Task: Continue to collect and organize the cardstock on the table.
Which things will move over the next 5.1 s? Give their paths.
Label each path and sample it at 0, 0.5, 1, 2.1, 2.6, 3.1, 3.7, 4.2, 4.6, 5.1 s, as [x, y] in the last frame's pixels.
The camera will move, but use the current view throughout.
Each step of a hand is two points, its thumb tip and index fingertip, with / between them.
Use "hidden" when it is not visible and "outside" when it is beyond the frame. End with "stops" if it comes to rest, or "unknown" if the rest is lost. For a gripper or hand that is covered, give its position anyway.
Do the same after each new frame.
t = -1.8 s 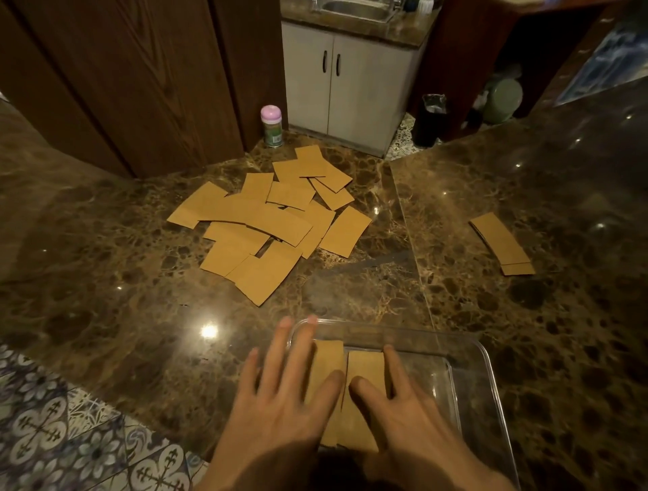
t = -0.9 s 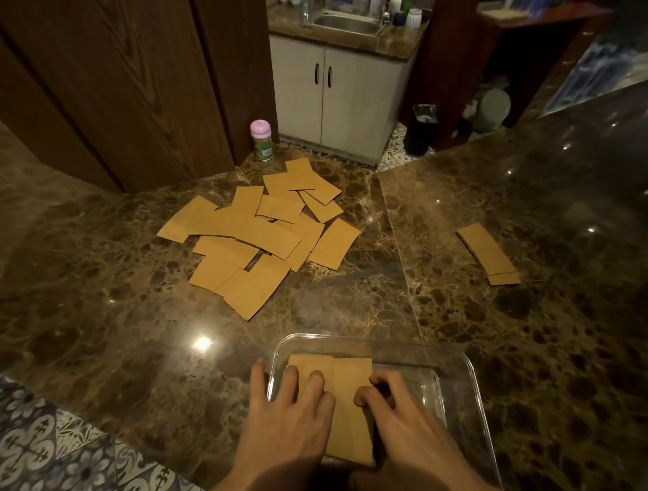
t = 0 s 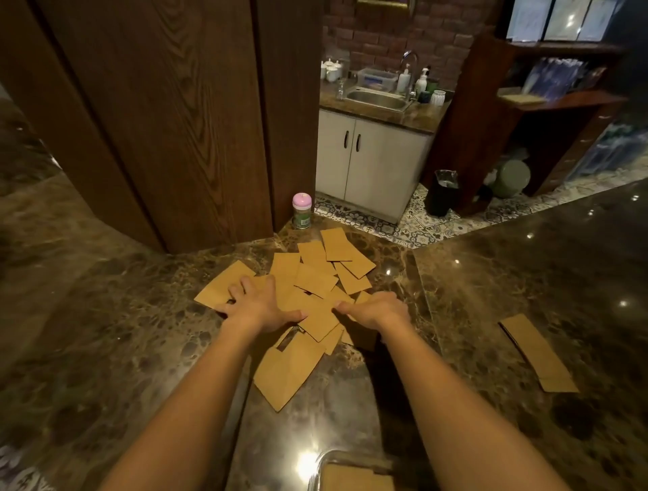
stack of brown cardstock sleeves: [312, 310] [319, 312] [322, 312] [369, 304] [376, 333] [418, 353] [414, 347] [415, 351] [410, 365] [414, 364]
left hand: [308, 314]/[272, 281] [315, 321]/[291, 283] [304, 307]/[300, 294] [372, 303]/[368, 289] [365, 305]/[387, 301] [433, 360]/[425, 332] [431, 373]/[417, 337] [425, 361]/[418, 335] [420, 349]/[428, 337] [435, 397]/[408, 320]
right hand: [333, 301]/[378, 302] [325, 324]/[344, 307] [330, 323]/[341, 302] [377, 299]/[390, 276] [464, 306]/[455, 291] [459, 323]/[437, 342] [462, 334]/[451, 311] [469, 330]/[468, 300] [460, 400]/[439, 378] [453, 328]/[456, 296]

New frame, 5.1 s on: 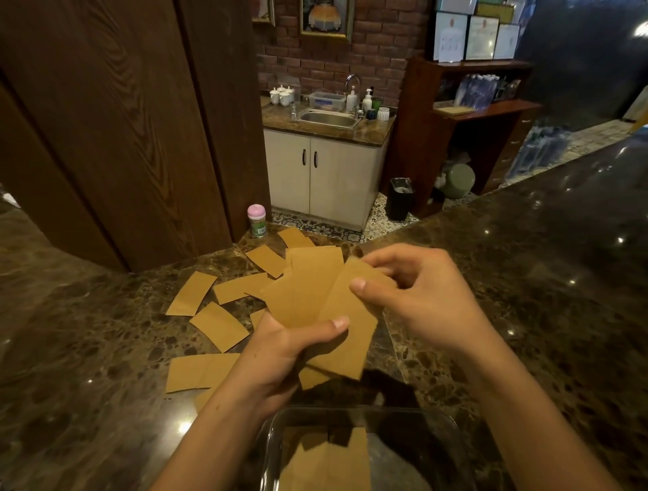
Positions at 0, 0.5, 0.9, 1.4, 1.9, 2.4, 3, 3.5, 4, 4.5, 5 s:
stack of brown cardstock sleeves: [326, 309] [328, 312] [335, 303] [334, 298] [341, 288] [341, 288] [338, 302] [355, 300] [350, 295] [329, 303] [328, 298]
left hand: [343, 330]/[328, 283] [349, 323]/[337, 292] [331, 317]/[313, 280] [335, 322]/[316, 281] [304, 273]/[323, 277] [349, 335]/[331, 286] [343, 312]/[322, 279] [336, 309]/[329, 281] [344, 310]/[326, 279] [322, 290]/[326, 276] [309, 281]/[295, 260]
right hand: [354, 278]/[356, 256] [344, 337]/[345, 330] [370, 298]/[358, 273] [369, 285]/[363, 266] [362, 274]/[353, 264] [381, 260]/[370, 249] [368, 303]/[356, 296] [390, 284]/[379, 265] [381, 281]/[368, 263] [387, 338]/[338, 316] [377, 308]/[363, 290]

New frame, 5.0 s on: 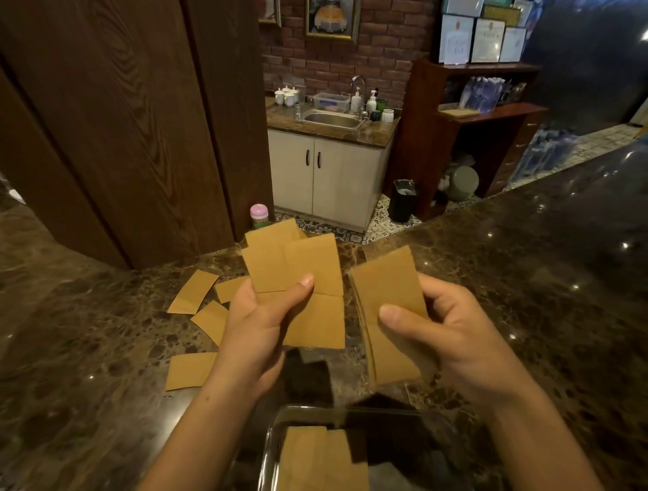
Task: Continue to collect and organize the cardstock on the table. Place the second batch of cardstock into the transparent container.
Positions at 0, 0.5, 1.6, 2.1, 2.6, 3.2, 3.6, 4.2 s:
stack of brown cardstock sleeves: [329, 299] [345, 298] [347, 327] [358, 359] [349, 349] [414, 468] outside [388, 488]
left hand: [310, 282]/[297, 260] [322, 288]/[320, 268] [336, 285]/[363, 269] [366, 342]/[366, 303] [358, 325]/[363, 278] [330, 430]/[335, 381] outside outside
right hand: [378, 310]/[365, 292] [374, 280]/[368, 261] [322, 411]/[346, 322] [349, 450]/[366, 341] [349, 432]/[358, 325] outside/[396, 434] outside/[379, 450] outside/[378, 462]

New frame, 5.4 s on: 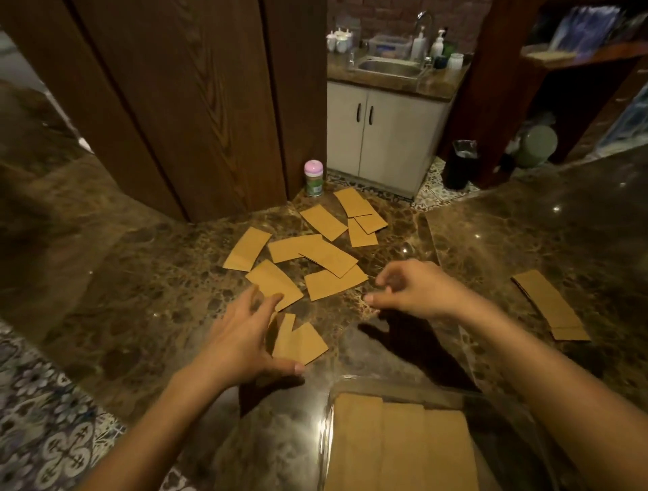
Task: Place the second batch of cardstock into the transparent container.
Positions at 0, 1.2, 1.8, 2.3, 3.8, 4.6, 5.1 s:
bunch of brown cardstock sleeves: [286, 299] [285, 260] [278, 249] [330, 243] [410, 276] [428, 307] [454, 310]
left hand: [310, 370]/[283, 292] [275, 296]/[265, 269] [270, 259]/[239, 245] [335, 213]/[351, 215] [439, 292]/[418, 254] [430, 292]/[404, 261] [439, 349]/[419, 287]
right hand: [363, 301]/[375, 288] [320, 275]/[321, 245] [288, 264]/[299, 243] [332, 231]/[320, 221] [412, 312]/[436, 232] [468, 306]/[451, 281] [507, 292]/[482, 271]

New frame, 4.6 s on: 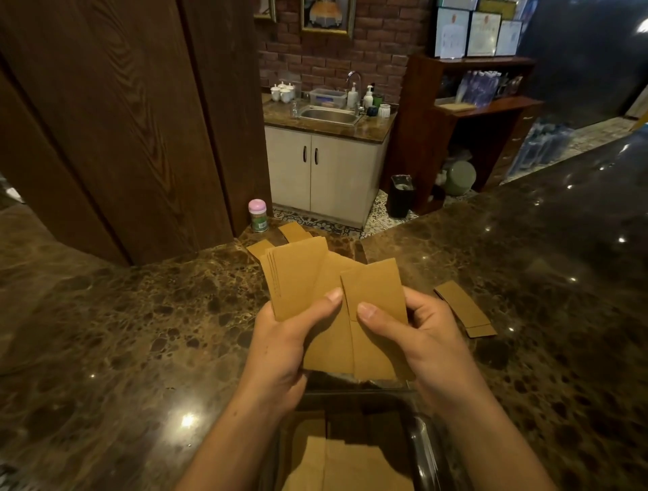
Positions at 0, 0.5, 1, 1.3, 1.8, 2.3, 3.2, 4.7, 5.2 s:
bunch of brown cardstock sleeves: [340, 312] [357, 311] [343, 306] [357, 285] [345, 296] [346, 297] [339, 282] [352, 284] [356, 282]
left hand: [339, 299]/[325, 278] [347, 344]/[336, 297] [350, 301]/[333, 271] [331, 292]/[331, 268] [334, 295]/[321, 266] [339, 300]/[315, 271] [324, 290]/[300, 258] [316, 286]/[294, 256] [323, 283]/[333, 265]
right hand: [370, 308]/[358, 290] [394, 293]/[380, 279] [372, 307]/[359, 287] [400, 273]/[393, 249] [379, 291]/[366, 271] [386, 287]/[373, 262] [398, 282]/[386, 268] [399, 281]/[384, 265] [387, 264]/[378, 245]

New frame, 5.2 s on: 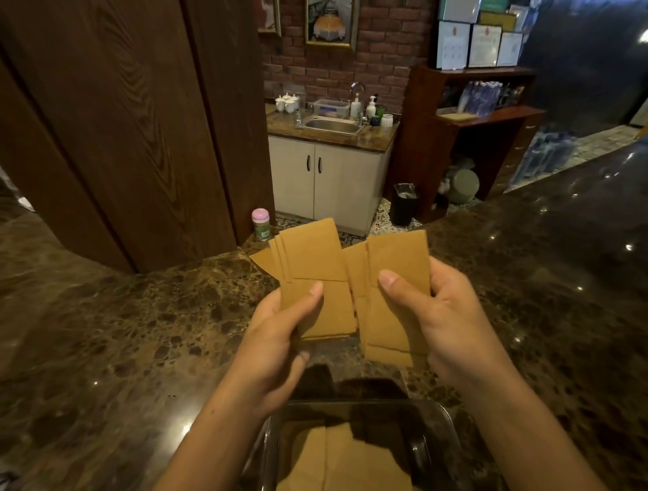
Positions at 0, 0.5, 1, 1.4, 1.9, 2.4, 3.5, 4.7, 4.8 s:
bunch of brown cardstock sleeves: [354, 292] [344, 300] [346, 301] [361, 293] [355, 294] [356, 294] [362, 286] [365, 299] [367, 295]
left hand: [322, 292]/[332, 275] [340, 298]/[330, 273] [340, 298]/[336, 276] [318, 282]/[337, 270] [330, 293]/[312, 263] [338, 296]/[323, 271] [345, 281]/[356, 278] [313, 271]/[347, 271] [315, 272]/[343, 271]
right hand: [385, 274]/[375, 255] [365, 279]/[357, 261] [369, 291]/[356, 269] [393, 277]/[387, 255] [407, 277]/[396, 255] [394, 263]/[383, 248] [371, 251]/[360, 239] [392, 272]/[375, 257] [395, 265]/[379, 250]

